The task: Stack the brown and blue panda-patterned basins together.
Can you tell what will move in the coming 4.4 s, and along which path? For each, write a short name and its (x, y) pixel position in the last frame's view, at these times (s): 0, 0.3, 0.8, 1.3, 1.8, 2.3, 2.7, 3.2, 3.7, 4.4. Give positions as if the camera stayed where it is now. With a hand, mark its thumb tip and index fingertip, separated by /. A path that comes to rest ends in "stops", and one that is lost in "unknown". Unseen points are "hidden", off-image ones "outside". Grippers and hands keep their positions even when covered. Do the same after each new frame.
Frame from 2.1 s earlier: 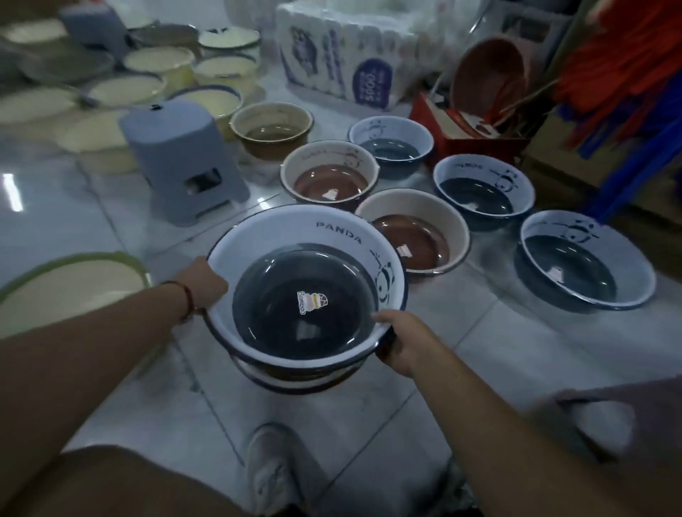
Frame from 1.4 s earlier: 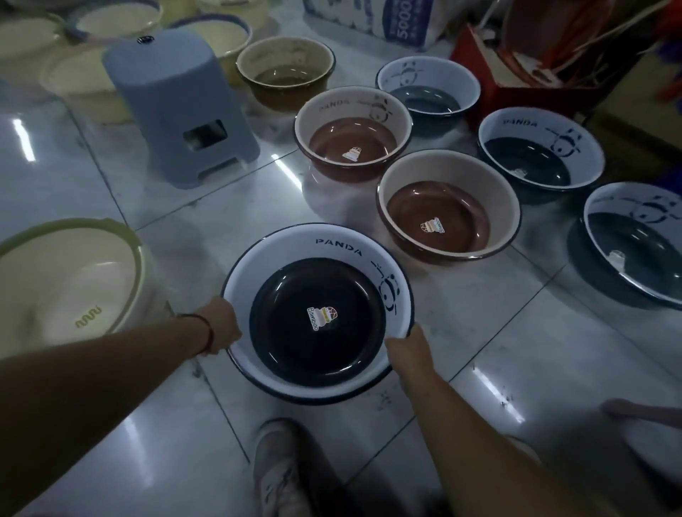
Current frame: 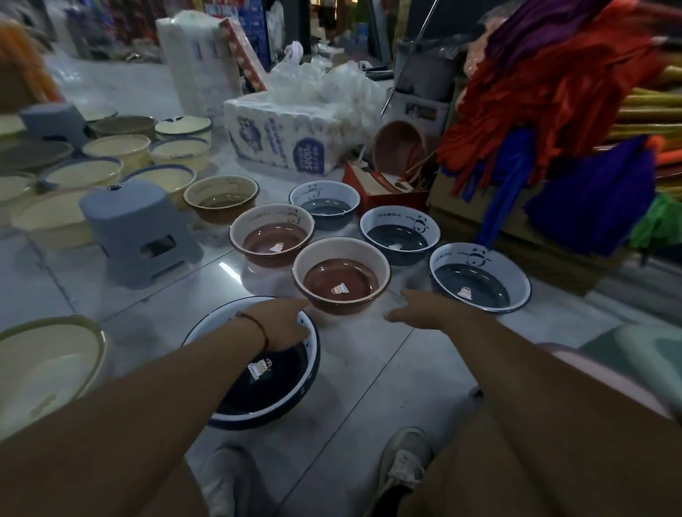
reddish-brown panda basin: (341, 275) (341, 275) (341, 275) (341, 275) (361, 302) (360, 295) (325, 287) (251, 357) stops
left hand: (305, 328)/(305, 308) (293, 326)/(292, 303) (305, 300)/(305, 282) (287, 321)/(289, 306) (296, 318)/(290, 314) (301, 310)/(293, 309) (271, 286)/(271, 294) (187, 377)/(177, 378) (229, 325)/(227, 295) (321, 282)/(306, 253)
right hand: (388, 315)/(401, 295) (363, 316)/(375, 287) (341, 292)/(343, 267) (339, 320)/(338, 294) (375, 315)/(387, 296) (392, 310)/(396, 306) (375, 284)/(381, 277) (301, 340)/(308, 344) (320, 313)/(322, 291) (381, 269)/(385, 242)

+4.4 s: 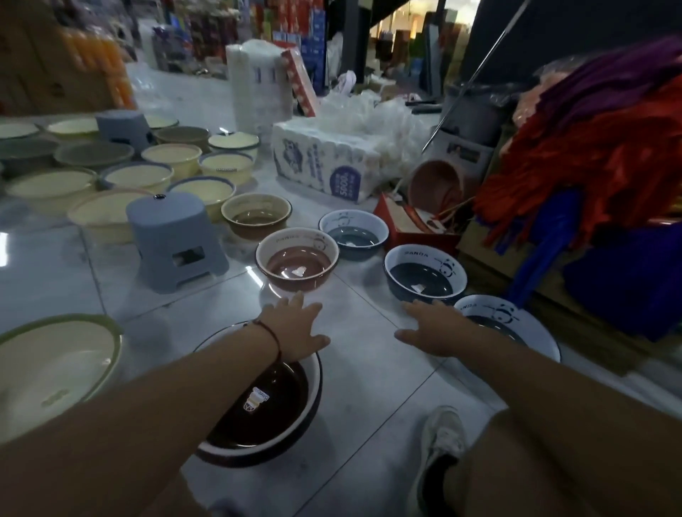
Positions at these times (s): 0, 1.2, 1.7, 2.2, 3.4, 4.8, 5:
blue panda basin: (509, 328) (509, 328) (503, 327) (451, 313) (313, 375) stops
left hand: (329, 337)/(320, 300) (389, 315)/(378, 298) (489, 337)/(481, 355) (413, 319)/(413, 321) (232, 378)/(204, 373) (403, 268)/(395, 254) (401, 278)/(394, 266)
right hand: (393, 331)/(403, 300) (416, 299)/(410, 283) unknown

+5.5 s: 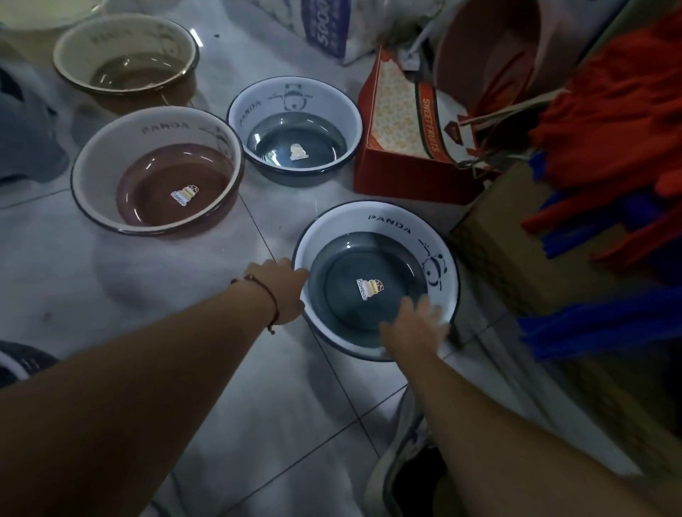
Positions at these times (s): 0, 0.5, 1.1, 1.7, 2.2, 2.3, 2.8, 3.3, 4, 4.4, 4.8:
blue panda basin: (375, 279) (361, 262) (14, 330) outside outside outside outside outside stops
left hand: (303, 297)/(304, 272) (264, 286)/(260, 248) outside outside outside outside outside outside (59, 358)/(35, 289) (88, 286)/(74, 248) (109, 291)/(102, 261)
right hand: (385, 322)/(407, 300) (391, 316)/(400, 316) (112, 334)/(127, 331) outside outside outside outside outside (164, 312)/(188, 236) (164, 260)/(170, 217) (174, 253)/(176, 217)

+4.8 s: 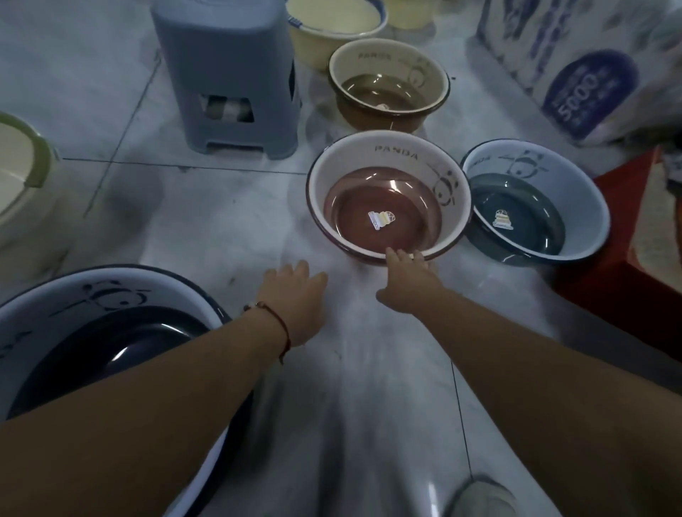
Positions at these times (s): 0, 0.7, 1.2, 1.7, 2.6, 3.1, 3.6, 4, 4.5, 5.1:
reddish-brown panda basin: (388, 197) (385, 211) (374, 280) (350, 243) (106, 410) (154, 311) stops
blue panda basin: (534, 201) (534, 201) (534, 201) (534, 201) (534, 201) (534, 201) (534, 201) (534, 201) (485, 259) (501, 268)
left hand: (320, 304)/(321, 269) (301, 312)/(302, 277) (317, 328)/(311, 301) (216, 225)/(187, 185) outside (102, 395)/(101, 315) (473, 316)/(473, 257) (383, 315)/(386, 274) (396, 321)/(393, 279) (375, 324)/(362, 278)
right hand: (379, 288)/(391, 250) (369, 292)/(375, 281) (428, 332)/(427, 326) (453, 306)/(446, 290) (210, 416)/(225, 381) (331, 335)/(359, 287) (553, 308)/(578, 280) (494, 271)/(516, 240) (520, 303)/(540, 287) (509, 313)/(500, 320)

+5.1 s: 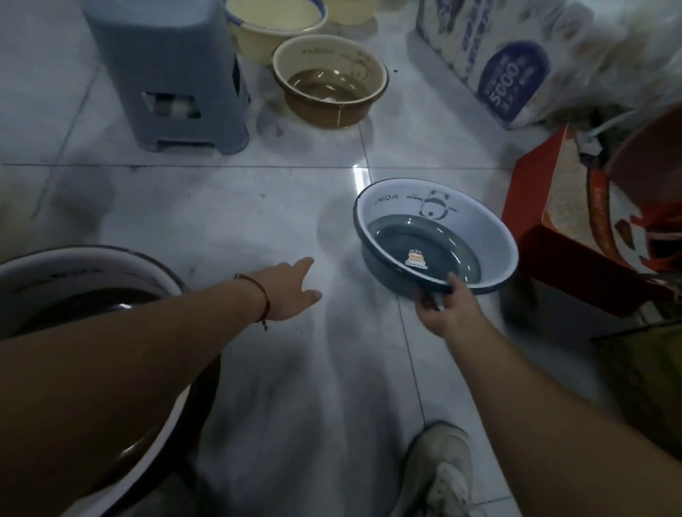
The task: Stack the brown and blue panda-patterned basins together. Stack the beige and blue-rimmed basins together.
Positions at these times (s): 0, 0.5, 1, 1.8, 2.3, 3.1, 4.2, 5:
blue panda basin: (435, 237) (272, 239) (33, 399) (174, 263) (122, 169) stops
tan-brown panda basin: (329, 79) (329, 79) (329, 79) (329, 79) (329, 79) (329, 79) (331, 78) (533, 57)
left hand: (320, 290)/(308, 253) (107, 256)/(107, 217) outside (59, 301)/(28, 262) unknown
right hand: (438, 272)/(431, 279) (366, 302)/(357, 287) (124, 389)/(156, 365) (256, 271)/(270, 265) unknown

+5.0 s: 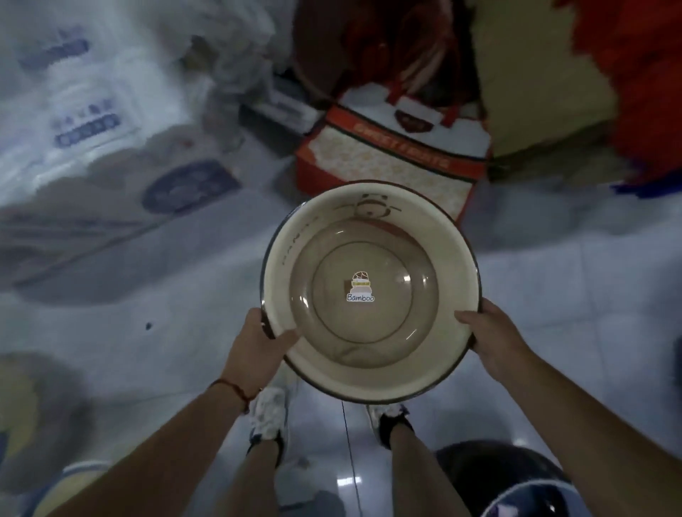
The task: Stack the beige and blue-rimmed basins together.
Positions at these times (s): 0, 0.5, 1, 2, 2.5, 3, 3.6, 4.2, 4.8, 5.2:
tan-brown panda basin: (370, 291) (509, 460) outside outside outside stops
beige basin with blue rim: (69, 492) (69, 492) (69, 492) (69, 492) (69, 492) (69, 492) (69, 492) (93, 502) (197, 348) outside
left hand: (301, 327)/(283, 323) (447, 430)/(427, 424) outside outside (348, 482)/(352, 412) outside/(10, 480) outside outside (66, 449)/(50, 435) outside
right hand: (456, 315)/(453, 298) outside outside outside outside (155, 482)/(170, 424) outside (92, 477)/(100, 463) outside/(325, 516) outside

